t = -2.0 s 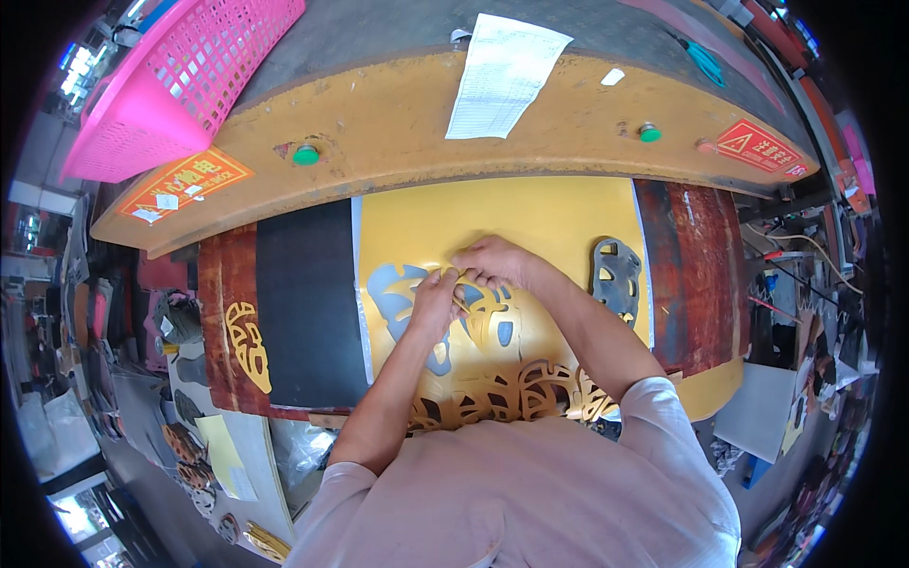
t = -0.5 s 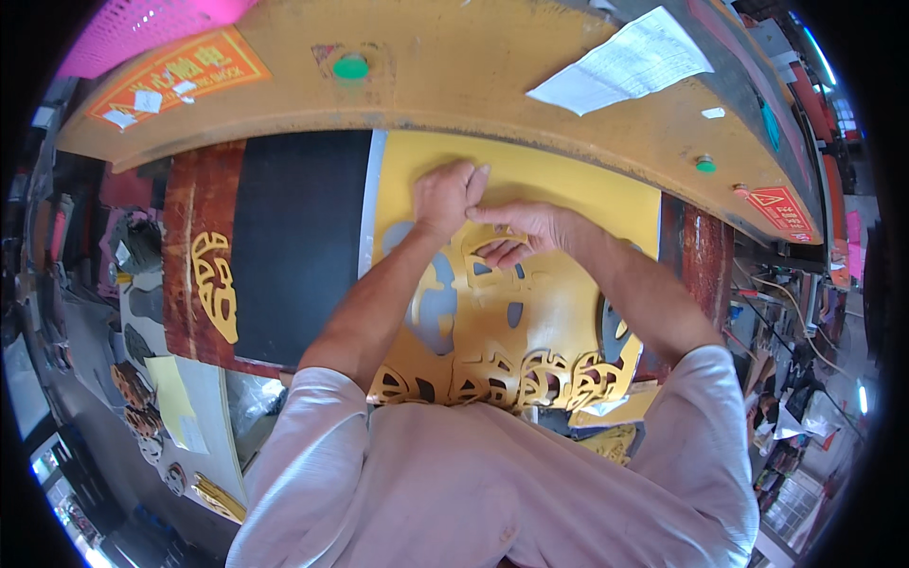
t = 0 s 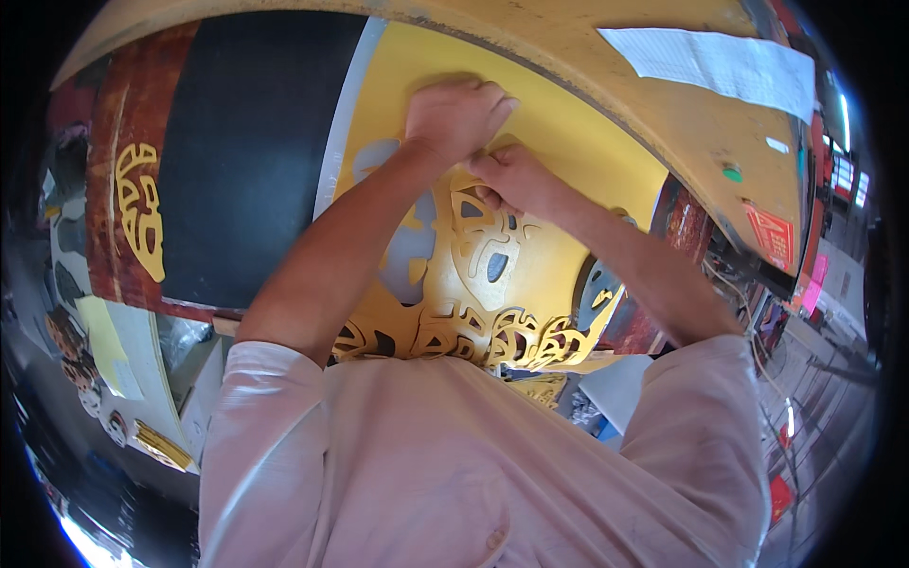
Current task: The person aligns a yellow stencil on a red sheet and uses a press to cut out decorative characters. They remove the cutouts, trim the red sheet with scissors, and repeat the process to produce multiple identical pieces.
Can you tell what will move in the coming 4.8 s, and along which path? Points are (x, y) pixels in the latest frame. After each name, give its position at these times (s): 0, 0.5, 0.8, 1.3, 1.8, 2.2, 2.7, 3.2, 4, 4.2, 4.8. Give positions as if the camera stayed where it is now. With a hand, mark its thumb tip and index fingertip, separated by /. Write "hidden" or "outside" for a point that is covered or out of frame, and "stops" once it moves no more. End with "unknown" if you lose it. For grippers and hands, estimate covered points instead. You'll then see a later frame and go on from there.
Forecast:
yellow sheet with cutouts: (490, 227) (485, 228) (483, 231) (504, 228) (501, 238) (500, 228) (516, 240) (508, 240) (504, 231) (501, 218) (420, 159)
left hand: (505, 104)/(486, 108) (498, 107)/(483, 107) (497, 106)/(482, 110) (472, 196)/(477, 168) (477, 308)/(487, 290) (474, 299)/(483, 284) (355, 302)/(353, 284) (296, 274)/(284, 253) (253, 238)/(243, 218) (233, 226)/(236, 213) (211, 193)/(211, 198)
right hand: (466, 160)/(483, 190) (464, 177)/(491, 184) (465, 176)/(489, 182) (590, 287)/(595, 275) (586, 302)/(592, 292) (592, 316)/(601, 307) (584, 324)/(591, 313) (603, 304)/(604, 293) (588, 306)/(596, 297) (591, 307)/(598, 298) (606, 289)/(604, 275)

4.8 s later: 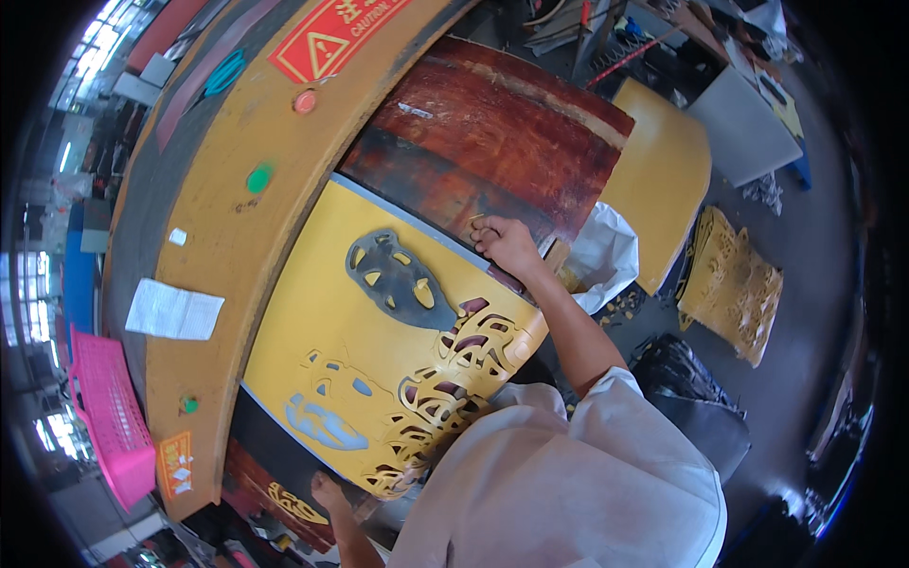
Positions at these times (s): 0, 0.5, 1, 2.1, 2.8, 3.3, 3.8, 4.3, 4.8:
yellow sheet with cutouts: (376, 338) (354, 374) (373, 362) (370, 365) (366, 351) (419, 274) (434, 283) (432, 295) (425, 305)
left hand: (319, 473)/(325, 474) (308, 462)/(322, 465) (315, 464)/(325, 464) (334, 474)/(340, 474) (336, 462)/(340, 458) (296, 442)/(298, 428) (276, 423)/(287, 408) (275, 420)/(288, 406) (271, 416)/(284, 405)
right hand: (485, 232)/(475, 226) (493, 240)/(481, 232) (518, 236)/(506, 232) (504, 255)/(497, 254) (441, 213)/(447, 205) (414, 151)/(433, 158) (405, 148)/(422, 155) (403, 154)/(421, 161) (405, 159)/(418, 170)

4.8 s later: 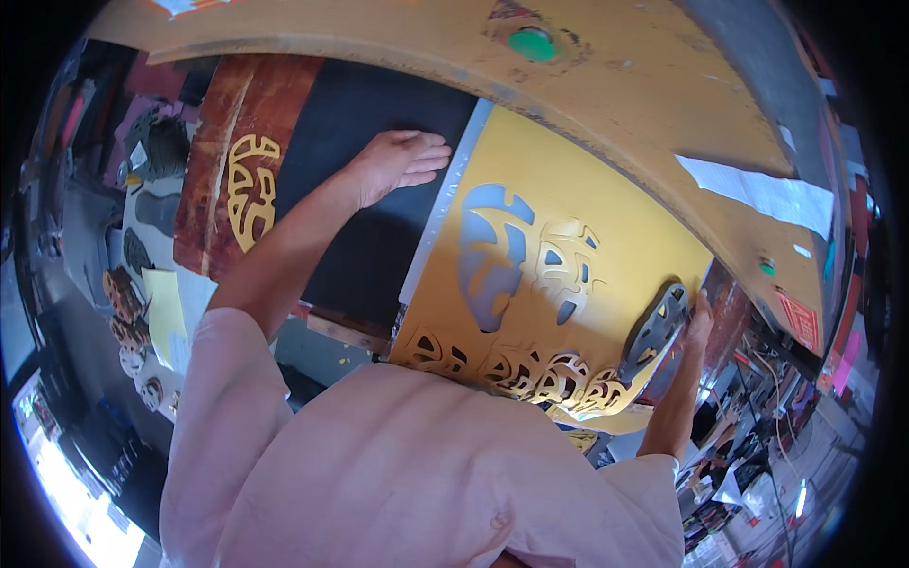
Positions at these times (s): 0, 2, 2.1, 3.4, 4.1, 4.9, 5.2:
yellow sheet with cutouts: (557, 270) (565, 279) (564, 280) (569, 283) (566, 274) (591, 244) (583, 238)
dark metal cutting die: (656, 329) (656, 329) (656, 329) (644, 280) (666, 323) (635, 250) (632, 239)
left hand: (433, 135)/(440, 143) (412, 211)/(409, 188) (410, 222)/(404, 196) (579, 350)/(596, 324) (561, 426)/(571, 418) (449, 246)/(447, 240) (458, 212)/(448, 215)
right hand: (703, 290)/(693, 299) (654, 355)/(653, 348) (656, 355)/(654, 348) (609, 308)/(636, 290) (634, 344)/(659, 330) (662, 293)/(670, 283) (597, 282)/(634, 257)

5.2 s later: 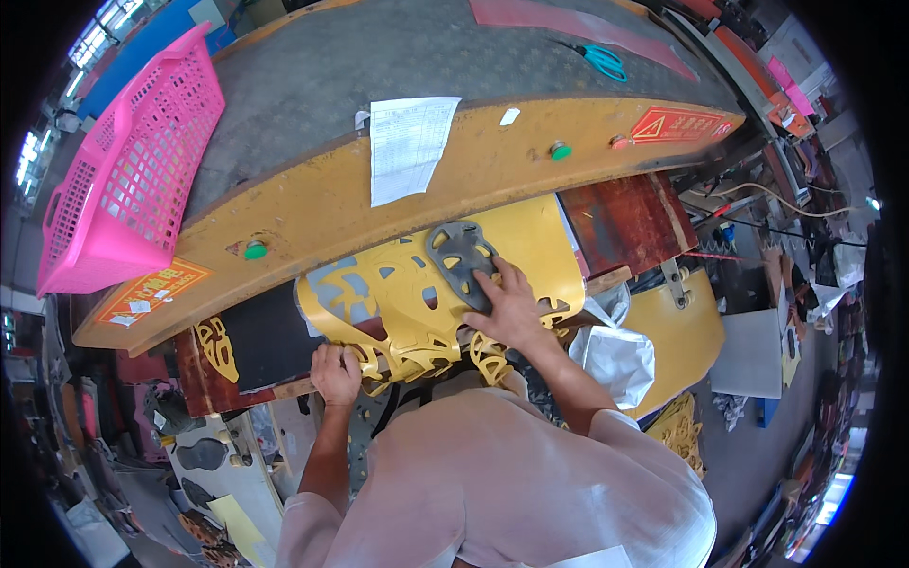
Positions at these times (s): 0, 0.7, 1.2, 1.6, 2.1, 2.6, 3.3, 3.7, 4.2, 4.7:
yellow sheet with cutouts: (433, 295) (443, 318) (447, 326) (447, 339) (455, 340) (453, 333) (455, 327) (439, 321) (443, 324) (448, 335)
dark metal cutting die: (463, 261) (472, 252) (475, 263) (467, 284) stops
red sliding cutting board: (628, 224) (634, 247) (634, 248) (635, 252) (638, 252) (638, 248) (638, 248) (630, 257) (619, 275) (631, 269)
left hand: (347, 349)/(344, 356) (362, 398)/(358, 404) (367, 404)/(363, 406) (369, 419)/(366, 422) (365, 411)/(362, 416) (333, 395)/(338, 401) (320, 358)/(317, 365) (345, 395)/(341, 396) stops
right hand: (470, 313)/(481, 270) (470, 294)/(478, 256) (473, 301)/(480, 268) (461, 320)/(470, 289) (464, 323)/(471, 291) (592, 305)/(598, 299) (580, 280)/(583, 271) (466, 289)/(460, 279) (302, 306)/(305, 315) (553, 329)/(552, 321)

